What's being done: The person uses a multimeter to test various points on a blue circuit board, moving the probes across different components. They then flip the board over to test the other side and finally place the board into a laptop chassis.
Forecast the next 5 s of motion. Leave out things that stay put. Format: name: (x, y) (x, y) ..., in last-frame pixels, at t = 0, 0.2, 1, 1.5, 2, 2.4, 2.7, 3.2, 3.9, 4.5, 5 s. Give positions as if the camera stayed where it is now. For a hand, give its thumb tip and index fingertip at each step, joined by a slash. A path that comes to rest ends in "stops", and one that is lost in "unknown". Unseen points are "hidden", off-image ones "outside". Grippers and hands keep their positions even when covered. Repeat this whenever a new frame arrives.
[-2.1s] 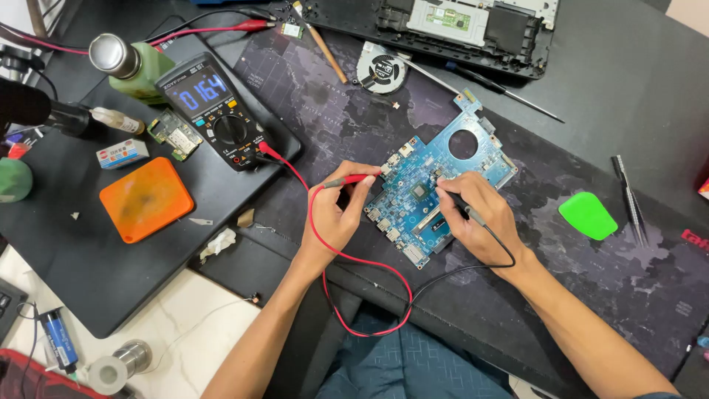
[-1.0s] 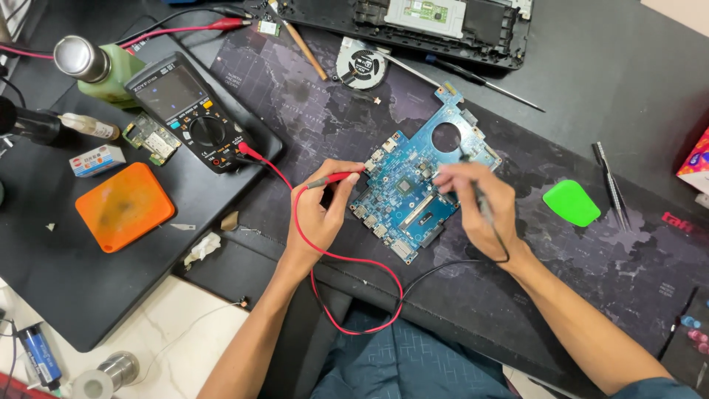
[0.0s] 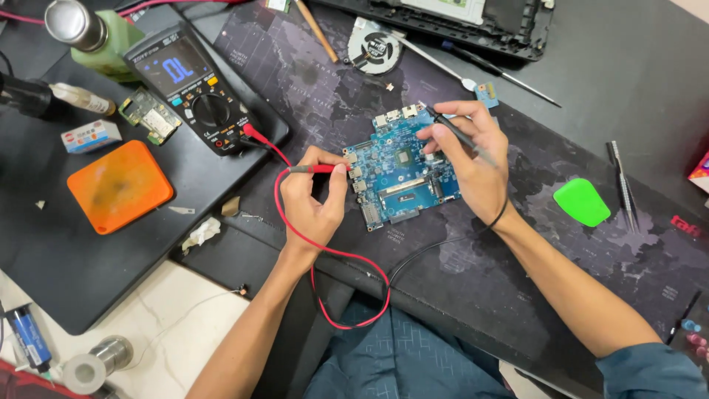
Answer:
black multimeter probe: (456, 133) (462, 133) (440, 164) (434, 165) (426, 165) (425, 163) (425, 163) (436, 165) (494, 150) (512, 179) (562, 156)
right hand: (437, 129)/(439, 110) (432, 141)/(424, 132) (410, 166)/(418, 158) (406, 168)/(412, 157) (402, 170)/(404, 157) (402, 167)/(402, 155) (404, 166)/(402, 153) (413, 168)/(413, 158) (478, 142)/(478, 135) (504, 174)/(493, 162) (572, 158)/(557, 129)

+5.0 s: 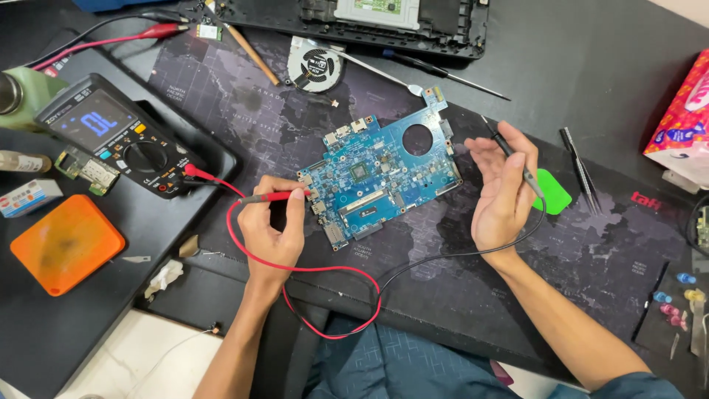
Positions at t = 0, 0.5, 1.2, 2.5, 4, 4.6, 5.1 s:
blue circuit board: (379, 175) (380, 174) (376, 170) (353, 172) (365, 172) (370, 162) (367, 162)
red multimeter probe: (274, 196) (265, 198) (255, 192) (260, 187) (253, 173) (246, 162) (250, 160)
black multimeter probe: (512, 155) (500, 163) (502, 174) (346, 75) (457, 186) (468, 176) (448, 168)
left hand: (296, 190)/(299, 189) (290, 186)/(296, 185) (281, 181)/(285, 175) (281, 181)/(286, 177) (274, 163)/(279, 154) (267, 152)/(266, 144) (268, 151)/(268, 141)
right hand: (520, 157)/(504, 127) (506, 160)/(489, 135) (500, 165)/(484, 153) (377, 111)/(361, 88) (417, 210)/(434, 179) (454, 178)/(453, 182) (444, 156)/(448, 142)

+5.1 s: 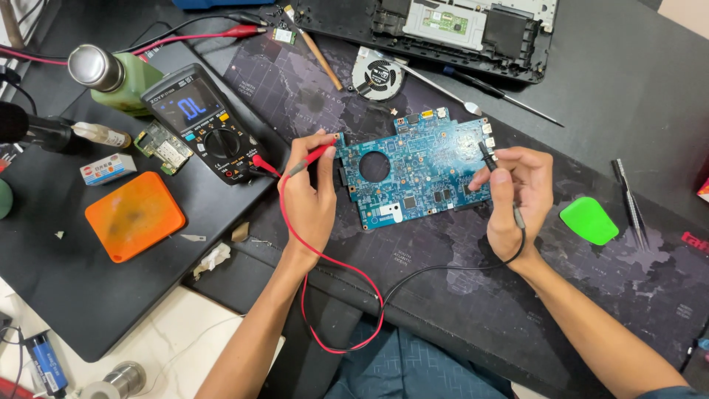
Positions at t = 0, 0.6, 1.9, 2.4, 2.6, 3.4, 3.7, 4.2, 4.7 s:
black multimeter probe: (501, 183) (517, 174) (494, 207) (469, 199) (467, 200) stops
right hand: (499, 171)/(503, 158) (516, 163)/(523, 152) (465, 204)/(461, 188) (439, 199)/(443, 196) stops

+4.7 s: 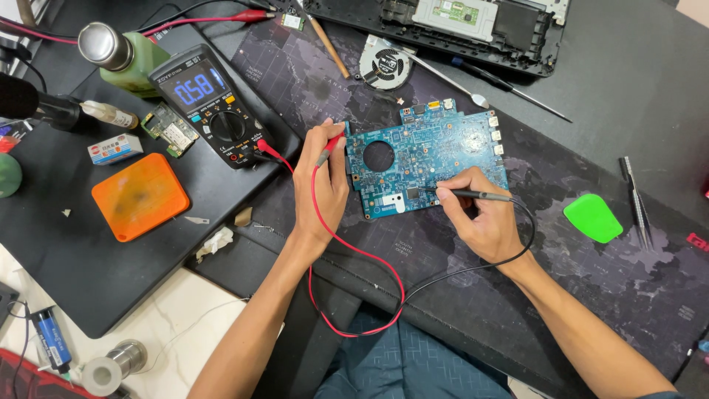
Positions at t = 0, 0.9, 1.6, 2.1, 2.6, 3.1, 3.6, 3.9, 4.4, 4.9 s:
black multimeter probe: (471, 194) (466, 214) stops

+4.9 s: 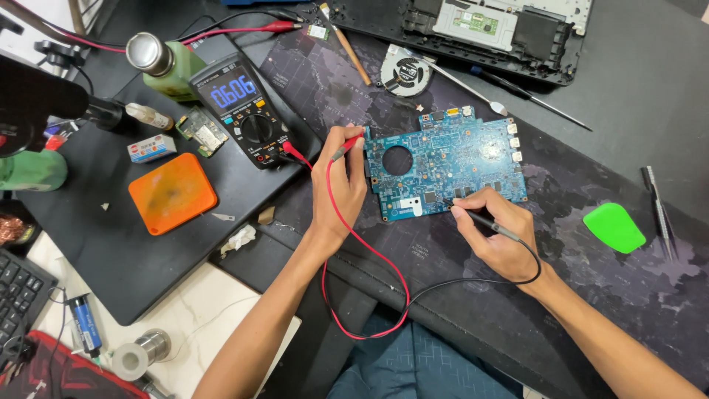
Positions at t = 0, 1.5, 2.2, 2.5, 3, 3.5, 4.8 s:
black multimeter probe: (486, 223) (485, 223) (485, 223) (485, 224) (483, 224) (584, 183) (506, 193)
right hand: (456, 211)/(462, 205) (456, 212)/(460, 206) (456, 211)/(461, 207) (455, 213)/(461, 207) (455, 213)/(461, 207) (566, 171)/(576, 157) (472, 188)/(484, 183)

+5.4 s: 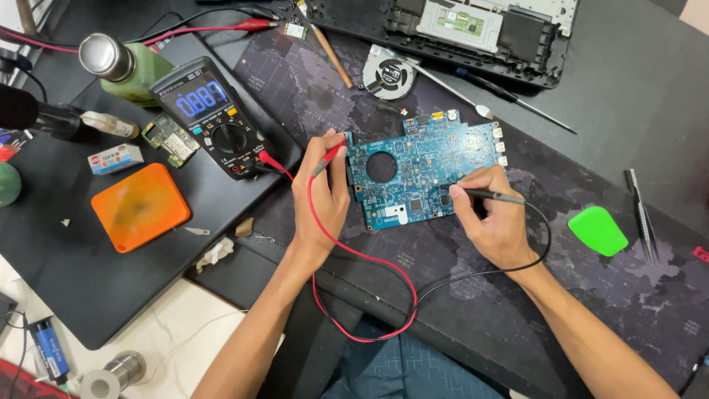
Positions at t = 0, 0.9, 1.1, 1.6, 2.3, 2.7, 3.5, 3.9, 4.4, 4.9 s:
black multimeter probe: (487, 194) (487, 196) (487, 197) (484, 200) (478, 210) (474, 209) (448, 225) (449, 223) (544, 189) (553, 203)
right hand: (453, 190)/(467, 189) (454, 192)/(468, 190) (455, 192)/(468, 190) (452, 194)/(465, 191) (448, 199)/(461, 194) (446, 199)/(459, 195) (433, 206)/(442, 207) (433, 206)/(443, 205) (517, 172)/(529, 172) (522, 186)/(534, 185)

